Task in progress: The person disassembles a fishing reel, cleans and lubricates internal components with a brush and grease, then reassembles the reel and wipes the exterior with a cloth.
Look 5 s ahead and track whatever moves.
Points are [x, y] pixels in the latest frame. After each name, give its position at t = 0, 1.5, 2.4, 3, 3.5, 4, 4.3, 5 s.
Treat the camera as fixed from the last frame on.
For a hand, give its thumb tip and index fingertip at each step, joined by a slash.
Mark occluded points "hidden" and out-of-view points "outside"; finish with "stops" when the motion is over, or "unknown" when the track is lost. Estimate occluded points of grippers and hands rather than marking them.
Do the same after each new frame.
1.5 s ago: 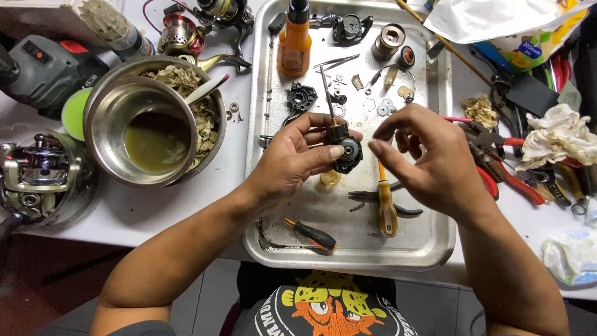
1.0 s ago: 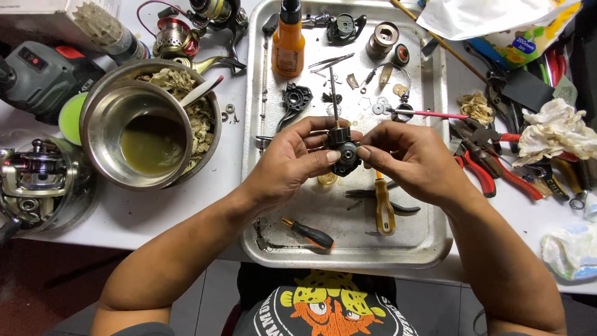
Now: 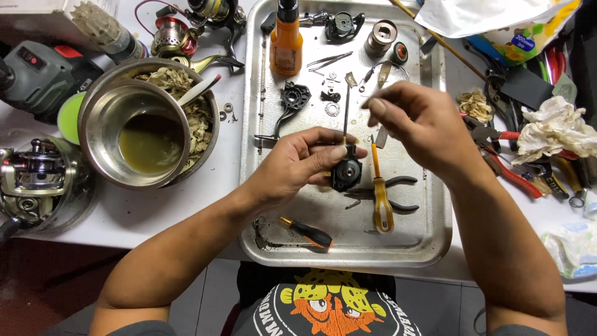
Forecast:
black fishing reel body with shaft: [346, 170] [346, 174] [337, 153] [320, 149] [299, 118] [274, 94] [272, 91] [267, 90]
left hand: [344, 150]/[355, 138] [344, 154]/[355, 142] [331, 135]/[338, 123] [321, 127]/[324, 111] [289, 95]/[293, 85] [259, 80]/[261, 66] [254, 77]/[256, 63] [249, 76]/[251, 62]
right hand: [371, 106]/[365, 107] [345, 107]/[346, 115] [368, 149]/[372, 131] [416, 115]/[418, 134] [391, 142]/[397, 130] [352, 159]/[356, 149] [306, 174]/[297, 165] [268, 175]/[257, 175]

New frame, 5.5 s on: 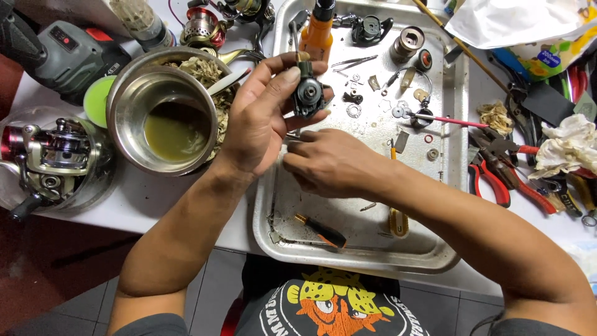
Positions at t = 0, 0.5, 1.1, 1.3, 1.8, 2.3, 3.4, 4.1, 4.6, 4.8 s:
black fishing reel body with shaft: [308, 91] [334, 149] [345, 168] [344, 168] [342, 165] [337, 163] [336, 161] [338, 163] [336, 164] [322, 147]
yellow-handled screwdriver: [396, 198] [396, 198] [396, 198] [396, 198] [396, 198] [396, 198] [399, 194] [424, 161] [414, 149] [425, 138]
left hand: [296, 74]/[302, 61] [350, 127]/[348, 118] [373, 162]/[374, 155] [372, 161]/[372, 155] [372, 161]/[369, 156] [367, 153]/[366, 153] [365, 146]/[363, 150] [370, 153]/[367, 158] [368, 156]/[365, 155] [350, 126]/[350, 129]
right hand: [294, 169]/[301, 169] [389, 143]/[390, 135] [376, 157]/[377, 151] [375, 158]/[377, 151] [376, 157]/[376, 147] [392, 187]/[407, 159] [388, 200]/[383, 166] [380, 154]/[382, 149] [379, 151]/[379, 142] [392, 141]/[392, 133]

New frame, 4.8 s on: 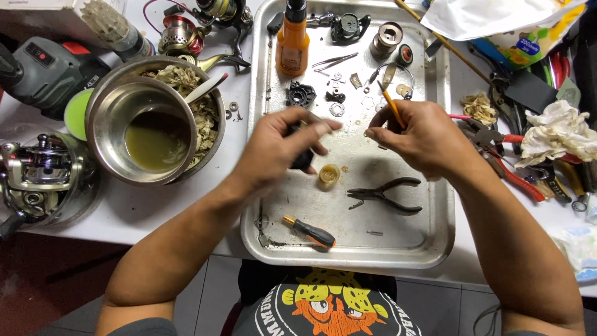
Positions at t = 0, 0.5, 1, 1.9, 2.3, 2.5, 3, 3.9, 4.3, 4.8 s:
black fishing reel body with shaft: [299, 149] [258, 119] [306, 160] [302, 150] [312, 159] [327, 173] [345, 183] [355, 194] [348, 182] [335, 183]
yellow-handled screwdriver: [406, 133] [410, 127] [391, 156] [582, 117] outside [471, 146] [444, 189] [446, 187] [447, 187] [537, 138]
crumpled stained white tissue: [557, 135] [557, 135] [557, 135] [551, 132] [564, 112] [427, 148] [414, 169] [415, 198] [403, 180] [488, 137]
left hand: [326, 127]/[327, 129] [270, 77]/[273, 79] [336, 137]/[338, 143] [326, 123]/[324, 129] [338, 133]/[334, 141] [355, 155]/[347, 164] [377, 177]/[380, 173] [389, 213]/[392, 212] [384, 192]/[385, 193] [370, 172]/[382, 165]
right hand: [374, 138]/[374, 130] [386, 124]/[389, 134] [370, 153]/[366, 153] [544, 137]/[576, 129] [574, 123]/[580, 109] [448, 162]/[446, 141] [416, 192]/[421, 172] [417, 221]/[425, 223] [425, 208]/[423, 183] [500, 150]/[513, 135]

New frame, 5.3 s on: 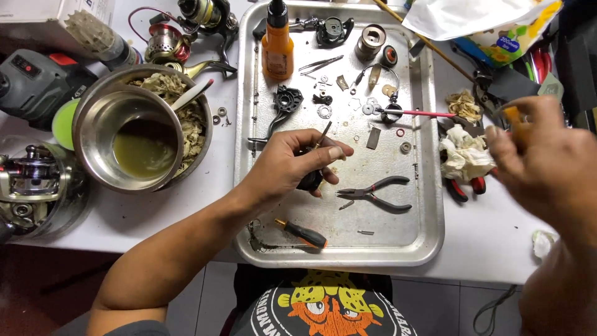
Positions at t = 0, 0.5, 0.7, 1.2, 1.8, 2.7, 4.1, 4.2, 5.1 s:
black fishing reel body with shaft: [309, 171] [307, 175] [308, 179] [306, 185] [308, 188] [309, 191] [305, 131] [302, 130] [305, 134]
yellow-handled screwdriver: [518, 128] [389, 167] [390, 169] [398, 173] [398, 179] [394, 184] [396, 143] [387, 148] [381, 150]
left hand: [341, 152]/[346, 155] [337, 158]/[340, 168] [339, 163]/[343, 172] [339, 174]/[343, 187] [342, 178]/[343, 190] [343, 176]/[346, 190] [296, 111]/[306, 91] [295, 111]/[302, 90] [301, 116]/[308, 97]
right hand: [491, 130]/[516, 108] [375, 176]/[359, 156] [378, 179]/[361, 160] [385, 178]/[360, 163] [392, 187]/[358, 167] [384, 198]/[360, 175] [401, 160]/[392, 134] [400, 160]/[383, 142] [394, 161]/[373, 144]

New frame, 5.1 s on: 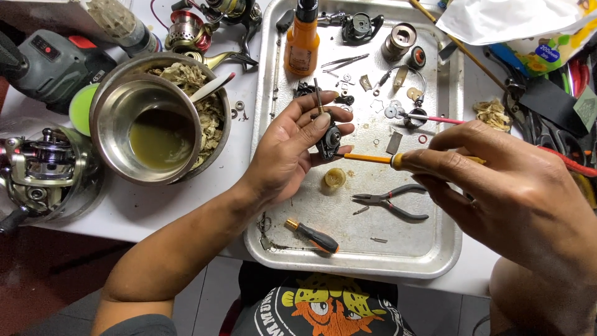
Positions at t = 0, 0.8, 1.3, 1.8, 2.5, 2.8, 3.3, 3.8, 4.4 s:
yellow-handled screwdriver: [410, 161] [404, 168] [398, 168] [402, 169] stops
left hand: [326, 118]/[333, 98] [333, 128]/[335, 105] [330, 125]/[332, 102] [333, 128]/[334, 107] [333, 127]/[336, 108] [333, 129]/[336, 109] [335, 131]/[339, 111] [335, 129]/[337, 109] [331, 127]/[337, 108]
right hand: [423, 175]/[403, 155] [410, 184]/[417, 165] [394, 172]/[421, 180] [381, 188]/[407, 143] [395, 180]/[421, 171] [386, 195]/[413, 158] [387, 194]/[420, 161] [400, 185]/[423, 165] [395, 175]/[421, 176]

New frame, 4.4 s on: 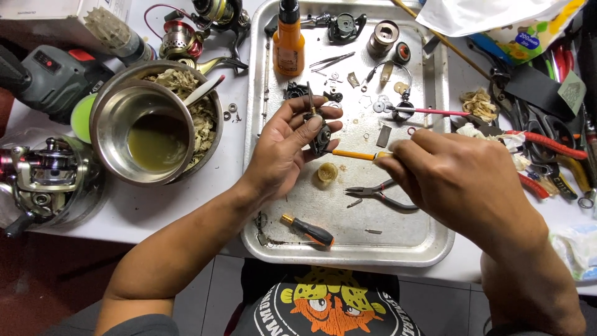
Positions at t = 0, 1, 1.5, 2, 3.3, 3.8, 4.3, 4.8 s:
black fishing reel body with shaft: [318, 134] [321, 137] [319, 135] [320, 136] [318, 135] [315, 135] [314, 134] [304, 122]
yellow-handled screwdriver: [387, 160] [386, 161] [384, 162] [384, 161] [380, 163] [373, 164] [372, 170] [414, 144]
left hand: [317, 121]/[322, 103] [321, 124]/[324, 107] [319, 122]/[323, 105] [319, 122]/[323, 106] [319, 122]/[321, 106] [315, 123]/[319, 105] [316, 123]/[320, 105] [300, 106]/[300, 86]
right hand: [380, 163]/[405, 163] [381, 171]/[396, 158] [375, 169]/[403, 165] [371, 172]/[392, 147] [378, 165]/[382, 153] [378, 156]/[377, 157] [368, 166]/[382, 172] [398, 155]/[419, 146]

